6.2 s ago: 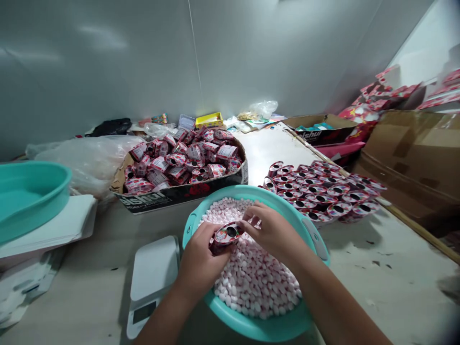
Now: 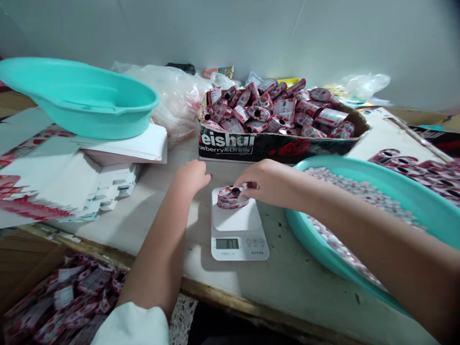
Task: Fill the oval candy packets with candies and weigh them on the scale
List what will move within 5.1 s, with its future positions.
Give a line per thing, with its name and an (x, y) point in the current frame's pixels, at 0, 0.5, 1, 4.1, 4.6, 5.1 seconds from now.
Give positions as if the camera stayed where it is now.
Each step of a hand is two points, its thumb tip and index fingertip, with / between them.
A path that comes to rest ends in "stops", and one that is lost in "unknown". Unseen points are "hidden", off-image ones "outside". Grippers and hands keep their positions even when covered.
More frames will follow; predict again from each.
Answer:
pink oval candy packet: (233, 196) (233, 196) (233, 196) outside outside outside
left hand: (208, 175)/(204, 172) (210, 170)/(210, 163) (218, 168)/(214, 164) unknown
right hand: (244, 190)/(237, 192) (280, 170)/(284, 167) (319, 168)/(325, 170) outside outside unknown

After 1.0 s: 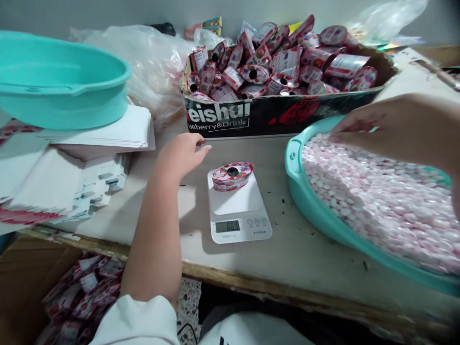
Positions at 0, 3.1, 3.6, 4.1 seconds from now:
pink oval candy packet: (232, 176) outside outside outside
right hand: (330, 133)/(337, 135) outside outside unknown

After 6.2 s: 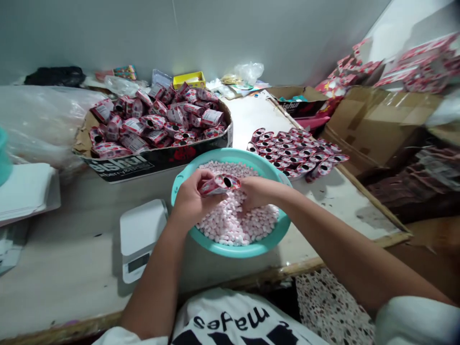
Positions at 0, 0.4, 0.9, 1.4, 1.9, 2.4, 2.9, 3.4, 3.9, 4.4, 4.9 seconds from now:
handful of pale pink candies: hidden hidden hidden hidden hidden (244, 194) (246, 167) (226, 167) hidden hidden hidden
left hand: (225, 193)/(211, 180) (224, 196)/(212, 187) (224, 197)/(214, 173) (221, 190)/(219, 179) (220, 188)/(216, 174) (220, 190)/(218, 174) (220, 192)/(220, 176) (221, 192)/(219, 175) (221, 192)/(219, 176) stops
right hand: (240, 212)/(230, 193) (246, 190)/(236, 177) (232, 187)/(220, 173) (211, 159)/(213, 160) (242, 213)/(233, 184) (238, 206)/(238, 197) (237, 181)/(238, 174) (222, 184)/(219, 175) (236, 163)/(240, 168) (225, 181)/(223, 184) (233, 178)/(227, 179)

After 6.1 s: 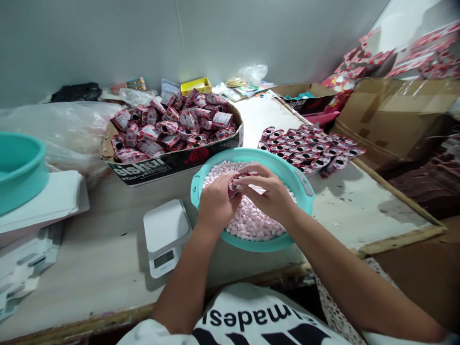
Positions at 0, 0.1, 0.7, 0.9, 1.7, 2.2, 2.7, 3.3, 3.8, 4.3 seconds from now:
pink oval candy packet: (235, 186) (235, 185) (231, 180) (230, 180) (236, 186) (238, 185) (236, 187) (238, 186) (240, 185) (226, 181)
left hand: (238, 191)/(240, 175) (238, 190)/(240, 175) (235, 186)/(232, 170) (234, 186)/(228, 162) (241, 193)/(235, 164) (238, 194)/(233, 162) (237, 193)/(240, 175) (237, 193)/(239, 175) (237, 193)/(240, 175) (238, 189)/(227, 172)
right hand: (240, 185)/(234, 185) (241, 181)/(235, 181) (243, 201)/(245, 190) (244, 196)/(249, 195) (241, 183)/(241, 182) (250, 170)/(243, 162) (248, 182)/(244, 182) (252, 180)/(237, 182) (255, 172)/(251, 169) (252, 175)/(250, 174)

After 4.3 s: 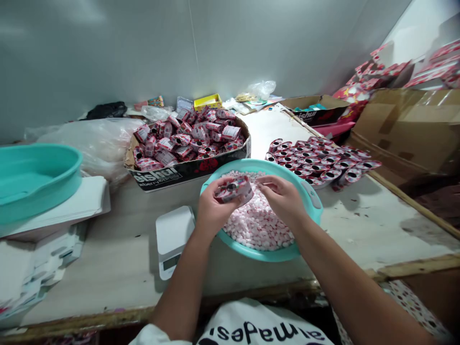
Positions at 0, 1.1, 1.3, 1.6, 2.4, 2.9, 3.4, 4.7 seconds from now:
pink oval candy packet: (233, 190) (241, 200) (240, 201) (241, 203) (246, 210) (244, 216) (184, 212) hidden
left hand: (244, 198)/(234, 181) (247, 208)/(241, 190) (245, 207)/(243, 189) (245, 208)/(240, 189) (250, 218)/(245, 197) (244, 224)/(248, 203) (195, 217)/(188, 200) (237, 186)/(251, 184)
right hand: (258, 185)/(256, 184) (256, 187)/(252, 188) (256, 188)/(252, 188) (255, 188)/(251, 189) (255, 187)/(251, 191) (254, 190)/(251, 192) (247, 204)/(244, 201) (248, 207)/(250, 209)

